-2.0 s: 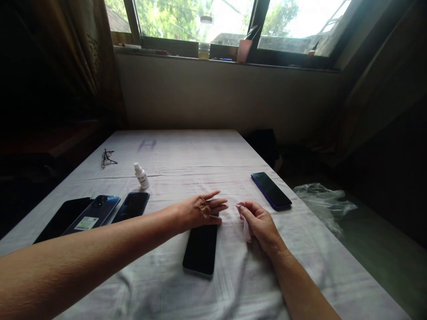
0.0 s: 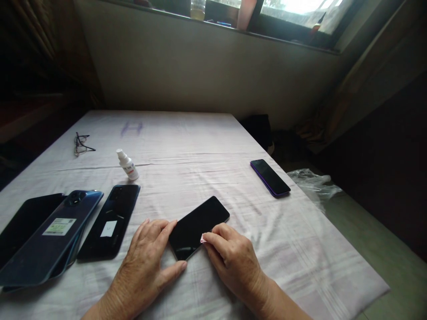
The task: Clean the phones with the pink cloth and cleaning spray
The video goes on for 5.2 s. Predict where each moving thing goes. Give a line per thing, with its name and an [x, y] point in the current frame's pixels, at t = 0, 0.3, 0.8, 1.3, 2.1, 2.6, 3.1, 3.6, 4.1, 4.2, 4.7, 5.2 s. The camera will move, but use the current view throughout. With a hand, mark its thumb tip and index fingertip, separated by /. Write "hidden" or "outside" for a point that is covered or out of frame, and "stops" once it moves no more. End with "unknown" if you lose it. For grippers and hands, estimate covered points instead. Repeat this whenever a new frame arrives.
small pink cloth: [203, 239] [210, 229] [206, 229] [234, 214] [219, 220] [228, 210] [230, 211] [225, 209] [220, 208] [221, 209] [222, 212] [215, 210]
right hand: [209, 237]/[203, 241] [214, 229]/[208, 232] [209, 229]/[204, 232] [236, 213]/[231, 213] [226, 218]/[219, 219] [230, 212]/[224, 213] [233, 211]/[226, 211] [229, 210]/[222, 213] [226, 210]/[219, 214] [226, 211]/[219, 215] [226, 212]/[220, 215] [219, 213]/[213, 216]

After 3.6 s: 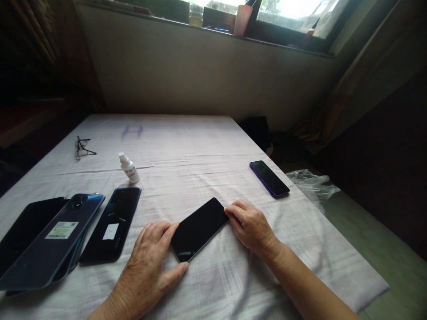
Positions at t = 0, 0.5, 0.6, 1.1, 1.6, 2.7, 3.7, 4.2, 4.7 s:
small pink cloth: [226, 211] [220, 209] [221, 210] [223, 213] [215, 212] [208, 220] [194, 222] [190, 218] [200, 214]
right hand: [230, 211]/[223, 215] [226, 211]/[220, 215] [227, 212]/[220, 216] [227, 213]/[220, 216] [220, 214]/[214, 217] [211, 224]/[205, 228] [200, 224]/[195, 228] [196, 222]/[192, 227] [195, 219]/[192, 223]

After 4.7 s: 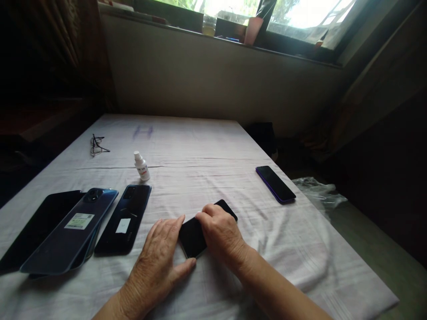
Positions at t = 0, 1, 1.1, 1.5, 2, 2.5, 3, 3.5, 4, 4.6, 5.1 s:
black smartphone: [206, 228] [207, 228] [207, 228] [207, 228] [207, 230] [207, 228] [202, 221] [203, 219] [202, 221] [206, 229] [209, 234]
small pink cloth: [208, 214] [225, 207] [223, 204] [225, 208] [219, 211] [213, 226] [223, 220] [228, 230] [228, 217] [229, 202] [227, 214]
left hand: [186, 252]/[185, 218] [185, 253]/[189, 223] [185, 253]/[189, 222] [185, 253]/[189, 223] [185, 253]/[189, 223] [182, 252]/[188, 221] [179, 238]/[179, 210] [179, 231]/[181, 205] [181, 234]/[182, 206] [179, 246]/[180, 216] [182, 258]/[192, 220]
right hand: [203, 218]/[199, 222] [230, 210]/[222, 210] [228, 207]/[221, 207] [230, 211]/[222, 212] [224, 215]/[215, 214] [222, 229]/[210, 228] [226, 224]/[220, 224] [233, 229]/[225, 232] [224, 234]/[215, 233] [233, 201]/[228, 202] [233, 214]/[225, 215]

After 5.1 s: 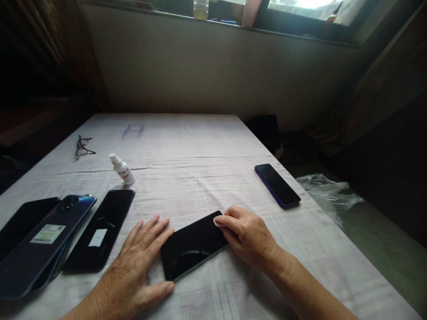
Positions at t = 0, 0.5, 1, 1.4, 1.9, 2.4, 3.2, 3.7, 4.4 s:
black smartphone: [195, 245] [197, 246] [197, 245] [198, 245] [197, 244] [196, 244] [196, 244] [196, 245] [192, 235]
small pink cloth: [217, 222] [219, 222] [223, 227] [222, 220] [220, 227] [210, 217] [211, 229] [207, 225] [224, 227]
right hand: [224, 223]/[215, 224] [227, 221]/[218, 224] [230, 224]/[222, 232] [227, 218]/[219, 221] [226, 226]/[218, 231] [214, 215]/[208, 220] [215, 226]/[210, 232] [211, 224]/[207, 230] [226, 227]/[222, 229]

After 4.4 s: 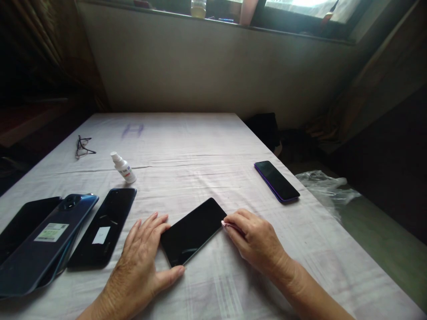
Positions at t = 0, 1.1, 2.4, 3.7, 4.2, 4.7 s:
small pink cloth: [225, 223] [211, 229] [217, 218] [213, 230] [219, 220] [212, 235]
left hand: [172, 260]/[171, 228] [172, 269]/[175, 238] [174, 268]/[178, 241] stops
right hand: [228, 223]/[223, 225] [218, 229]/[210, 231] [220, 219]/[215, 220] [219, 230]/[211, 231] [225, 222]/[217, 221] [220, 233]/[211, 235]

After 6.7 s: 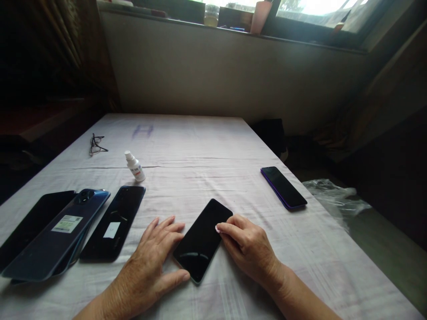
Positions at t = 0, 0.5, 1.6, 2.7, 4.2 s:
black smartphone: [203, 240] [203, 239] [204, 244] [200, 250] [205, 253]
small pink cloth: [218, 228] [221, 224] [211, 220] [205, 243] [210, 231]
left hand: [180, 268]/[184, 241] [180, 267]/[184, 240] [174, 239]/[192, 211] [173, 267]/[183, 231] [184, 295]/[190, 234]
right hand: [224, 228]/[217, 228] [226, 226]/[220, 226] [212, 221]/[207, 219] [213, 245]/[206, 248] [217, 239]/[208, 232]

